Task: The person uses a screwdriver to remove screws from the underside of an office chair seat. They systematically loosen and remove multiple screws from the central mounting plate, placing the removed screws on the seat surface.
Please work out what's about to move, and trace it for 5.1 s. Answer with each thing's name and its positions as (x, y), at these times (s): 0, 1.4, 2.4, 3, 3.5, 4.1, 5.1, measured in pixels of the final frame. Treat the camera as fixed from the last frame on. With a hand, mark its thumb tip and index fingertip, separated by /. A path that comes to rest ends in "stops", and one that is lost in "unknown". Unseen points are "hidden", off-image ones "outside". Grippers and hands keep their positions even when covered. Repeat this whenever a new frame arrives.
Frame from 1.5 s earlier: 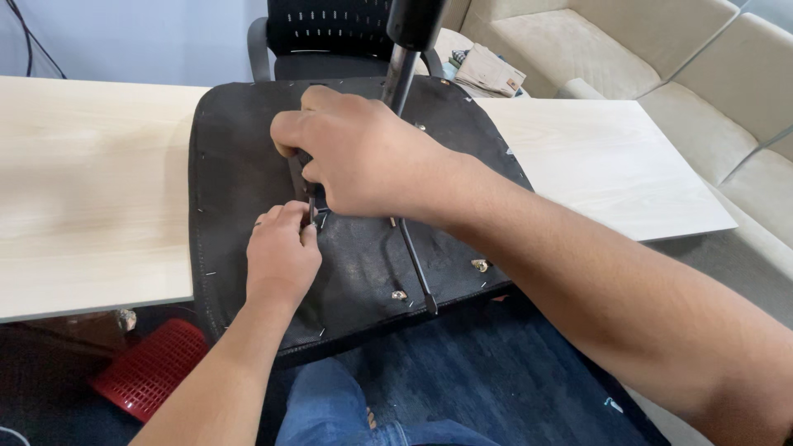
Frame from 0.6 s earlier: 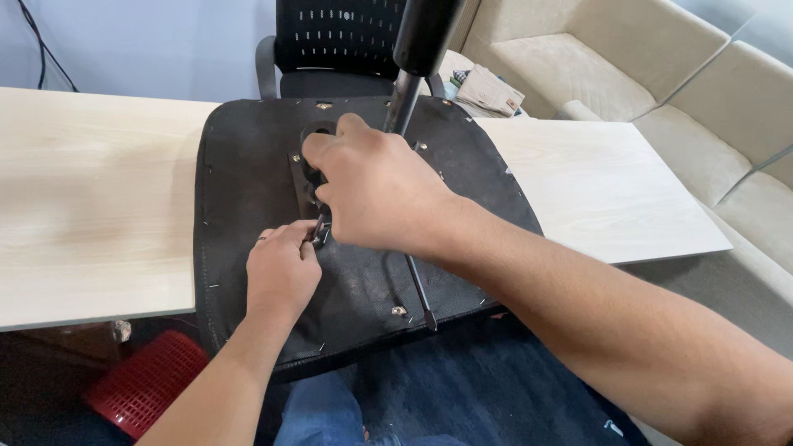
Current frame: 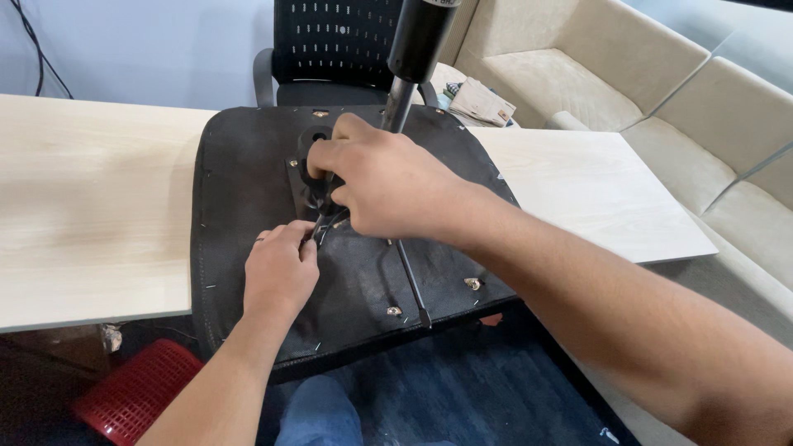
black-handled screwdriver: (330, 207) (321, 208) (320, 210) (310, 213) (324, 211) hidden (481, 265)
left hand: (311, 240)/(313, 229) (315, 238)/(313, 229) (310, 238)/(313, 226) (307, 238)/(312, 224) (307, 238)/(310, 225) (300, 243)/(306, 236) (377, 254)/(382, 243)
right hand: (337, 196)/(317, 173) (342, 193)/(325, 164) (319, 192)/(341, 168) (316, 202)/(326, 168) (339, 213)/(333, 175) (279, 213)/(306, 185) (477, 254)/(480, 254)

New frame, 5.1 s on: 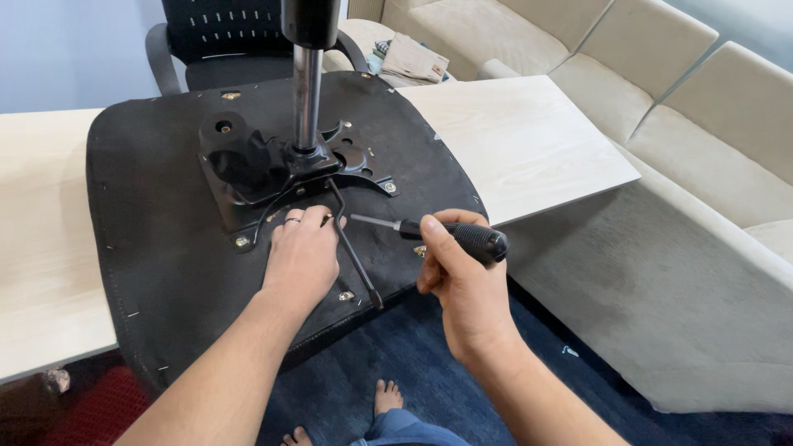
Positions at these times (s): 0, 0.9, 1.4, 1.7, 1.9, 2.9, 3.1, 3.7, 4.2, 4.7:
black-handled screwdriver: (436, 234) (374, 271) (342, 284) (315, 280) (312, 264) (342, 259) (343, 258) (348, 252) stops
metal screw: (326, 221) (191, 247) hidden hidden hidden (196, 256) stops
left hand: (333, 238)/(336, 225) (201, 249)/(198, 236) (219, 261)/(212, 235) (223, 265)/(222, 237) (240, 262)/(240, 231) (287, 249)/(302, 220) (287, 251)/(303, 219) stops
right hand: (430, 223)/(434, 222) (345, 295)/(369, 254) (334, 308)/(347, 266) (310, 310)/(323, 266) (312, 289)/(322, 254) (358, 287)/(368, 266) (362, 283)/(373, 255) (375, 259)/(363, 264) (376, 273)/(375, 243) (380, 256)/(366, 254)

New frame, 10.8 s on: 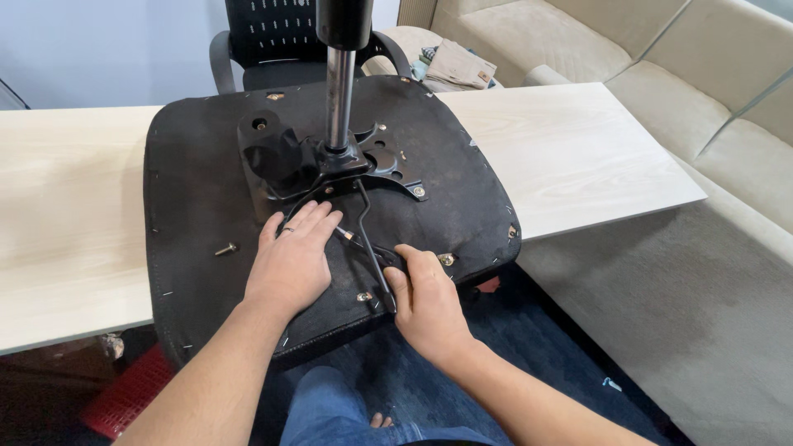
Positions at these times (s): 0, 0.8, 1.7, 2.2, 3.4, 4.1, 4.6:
black-handled screwdriver: (374, 250) (363, 255) (372, 258) (371, 258) (413, 240) (402, 240) (391, 233)
left hand: (313, 249)/(335, 210) (312, 248)/(334, 212) (312, 250)/(334, 212) (329, 234)/(336, 214) (352, 206)/(345, 216) (339, 223)/(346, 189) (344, 227)/(350, 196)
right hand: (391, 270)/(399, 248) (384, 284)/(389, 256) (375, 284)/(388, 252) (372, 285)/(387, 262) (424, 261)/(435, 244) (422, 261)/(417, 258) (417, 236)/(401, 241)

